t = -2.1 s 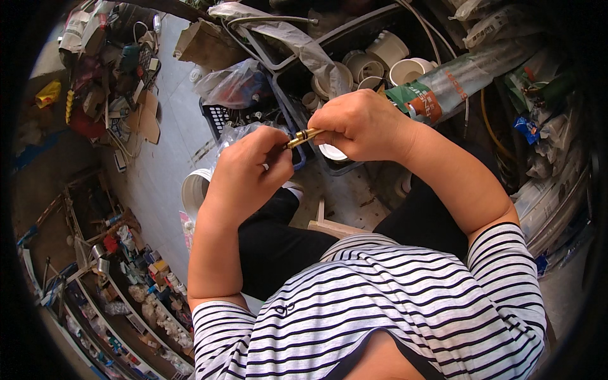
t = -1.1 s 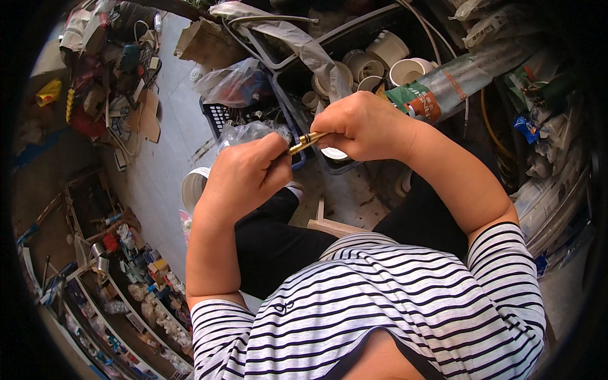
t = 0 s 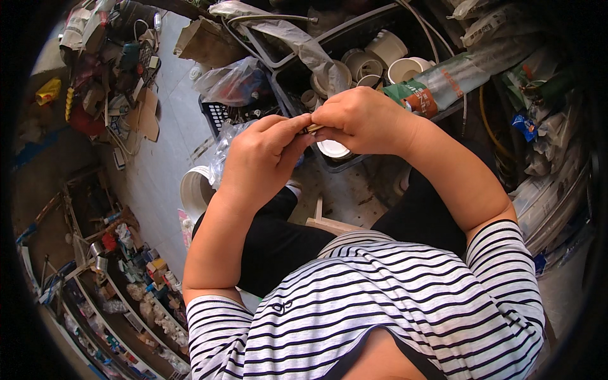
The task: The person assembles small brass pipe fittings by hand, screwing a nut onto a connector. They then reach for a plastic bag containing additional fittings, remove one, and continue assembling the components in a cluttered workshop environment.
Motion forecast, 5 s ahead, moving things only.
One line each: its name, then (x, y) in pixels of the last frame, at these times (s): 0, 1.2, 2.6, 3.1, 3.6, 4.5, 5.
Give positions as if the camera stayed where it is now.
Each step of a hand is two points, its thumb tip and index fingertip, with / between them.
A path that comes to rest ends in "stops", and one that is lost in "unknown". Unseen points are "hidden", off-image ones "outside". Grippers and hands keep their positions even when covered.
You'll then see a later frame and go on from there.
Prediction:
short brass tube: (313, 127) (312, 141) (312, 140) (314, 149) (308, 137) (323, 110) (316, 100)
large crumpled clear plastic bag: (228, 142) (228, 142) (228, 142) (228, 142) (228, 142) (228, 142) (222, 157)
left hand: (310, 140)/(307, 123) (305, 151)/(295, 147) (307, 150)/(297, 147) (305, 160)/(291, 158) (289, 154)/(280, 154) (217, 164)/(217, 162) (204, 161)/(205, 160)
right hand: (323, 137)/(327, 127) (322, 149)/(327, 140) (324, 149)/(329, 140) (326, 156)/(329, 148) (324, 141)/(322, 132) (330, 121)/(324, 109) (321, 110)/(313, 99)

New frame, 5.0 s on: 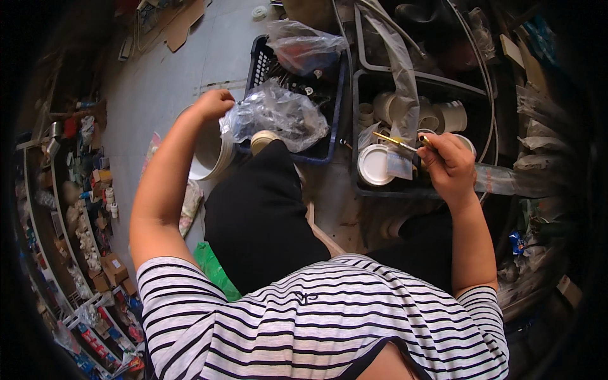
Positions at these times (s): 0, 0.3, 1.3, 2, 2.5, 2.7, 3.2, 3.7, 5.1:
short brass tube: (426, 141) (428, 138) (455, 133) (410, 132) (375, 167) (371, 172) hidden hidden hidden
small clear zip bag with red stripe: (367, 137) (367, 137) (367, 137) (367, 137) (362, 130) (359, 128) (413, 184) (428, 192) (410, 175)
large crumpled clear plastic bag: (276, 116) (290, 109) (353, 174) stops
left hand: (233, 103)/(233, 102) (270, 101)/(262, 97) (287, 96)/(278, 95) (334, 116)/(330, 114) (359, 130)/(356, 125) (359, 122)/(351, 116) (404, 186)/(389, 183) (426, 196)/(418, 195) (410, 158)/(415, 160)
right hand: (423, 150)/(425, 138) (423, 146)/(425, 132) (444, 139)/(450, 128) (415, 146)/(413, 135) (387, 177)/(382, 171) (383, 182)/(376, 170) (424, 161)/(423, 155) (439, 182)/(430, 190) (423, 164)/(420, 165)

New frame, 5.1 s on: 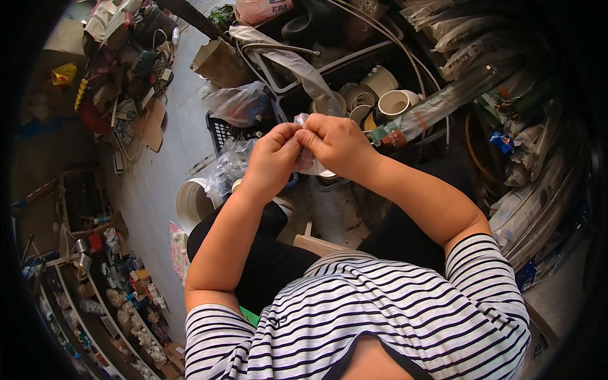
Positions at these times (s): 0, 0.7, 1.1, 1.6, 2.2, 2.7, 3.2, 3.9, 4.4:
small clear zip bag with red stripe: (307, 147) (300, 111) (303, 115) (288, 114) (297, 132) (290, 132) (278, 129) (289, 119) (305, 114)
left hand: (300, 136)/(308, 135) (302, 134)/(304, 107) (299, 135)/(308, 123) (283, 125)/(291, 114) (307, 146)/(307, 133) (292, 137)/(295, 135) (274, 132)/(278, 127) (248, 133)/(267, 130) (237, 133)/(273, 126)
right hand: (303, 133)/(311, 136) (293, 155)/(306, 152) (303, 151)/(310, 143) (325, 105)/(314, 99) (310, 131)/(301, 129) (310, 136)/(302, 132) (313, 129)/(305, 124) (334, 111)/(322, 104) (338, 109)/(326, 103)

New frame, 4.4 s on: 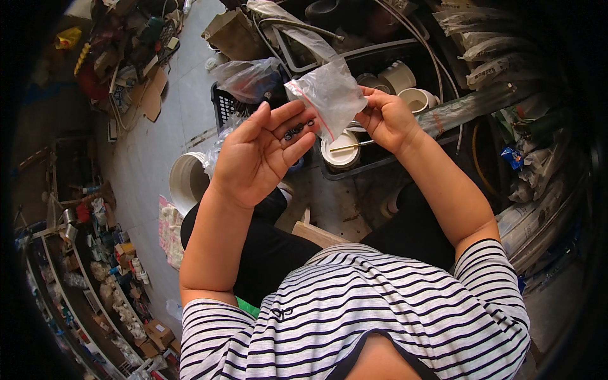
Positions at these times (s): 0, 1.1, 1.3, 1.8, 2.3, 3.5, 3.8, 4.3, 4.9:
small clear zip bag with red stripe: (329, 97) (315, 115) (311, 111) (313, 104) (315, 102) (296, 92) (253, 129) hidden hidden
small black rubber rings: (295, 130) (281, 122) (279, 121) (287, 118) hidden hidden hidden hidden (273, 140)
left hand: (261, 106)/(302, 104) (288, 112)/(296, 99) (272, 107)/(287, 95) (272, 110)/(290, 97) (296, 108)/(299, 89) (271, 103)/(270, 103) (261, 133)/(256, 134) (233, 103)/(241, 106) (266, 135)/(278, 115)
right hand: (364, 97)/(352, 89) (338, 128)/(326, 122) (342, 123)/(329, 117) (346, 122)/(332, 115) (340, 124)/(327, 118) (338, 109)/(333, 102) (350, 93)/(348, 88) (353, 96)/(350, 91) (331, 132)/(331, 111)

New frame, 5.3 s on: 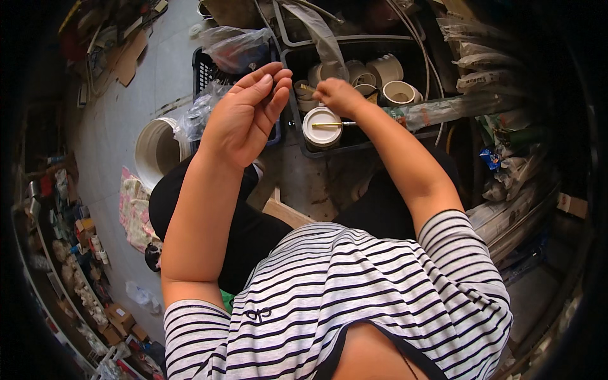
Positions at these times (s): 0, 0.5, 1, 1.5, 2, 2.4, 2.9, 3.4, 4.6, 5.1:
short brass tube: (308, 88) (359, 61) (391, 61) (378, 52) (368, 59) (378, 51) (374, 51) hidden (364, 42) (362, 52)
small black rubber rings: hidden hidden hidden hidden (332, 72) (349, 62) (342, 53) hidden hidden hidden
left hand: (266, 77)/(278, 65) (318, 56)/(325, 47) (330, 33)/(342, 25) (283, 9)/outside (328, 52)/(342, 47) (347, 55)/(356, 45) (337, 38)/(345, 22) (336, 30)/(341, 18) (345, 41)/(350, 48) (351, 48)/(352, 48)
right hand: (315, 95)/(319, 93) (363, 73)/(357, 54) (390, 73)/(378, 59) (381, 61)/(369, 48) (376, 76)/(368, 61) (382, 64)/(378, 48) (379, 65)/(378, 52) (374, 40)/(370, 38) (370, 55)/(364, 48) (366, 63)/(364, 56)

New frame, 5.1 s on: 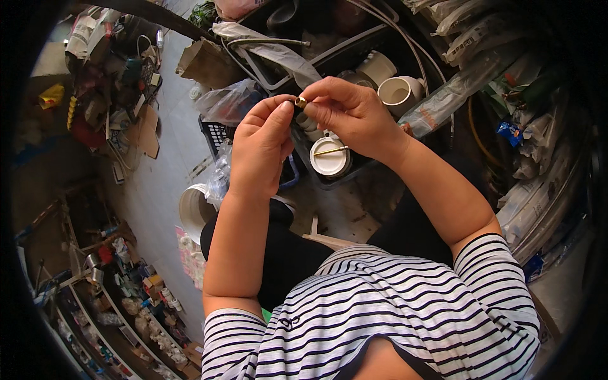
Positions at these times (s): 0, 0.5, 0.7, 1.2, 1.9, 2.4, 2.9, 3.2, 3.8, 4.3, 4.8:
short brass tube: (301, 103) (301, 110) (302, 108) (302, 105) (297, 105) (292, 109) (293, 106) (290, 99) (290, 100) (285, 109) (283, 111)
left hand: (288, 105)/(293, 100) (288, 109)/(293, 103) (290, 111)/(291, 104) (290, 110)/(292, 101) (290, 110)/(287, 110) (285, 114)/(282, 114) (291, 116)/(291, 114) (285, 112)/(283, 107) (280, 107)/(282, 87) (268, 104)/(276, 96) (270, 109)/(278, 99)
right hand: (310, 111)/(306, 104) (309, 116)/(302, 102) (308, 116)/(300, 100) (308, 111)/(300, 102) (302, 110)/(299, 105) (300, 113)/(297, 106) (297, 111)/(295, 104) (295, 107)/(290, 99) (299, 109)/(301, 101) (302, 118)/(299, 112) (303, 118)/(295, 122)

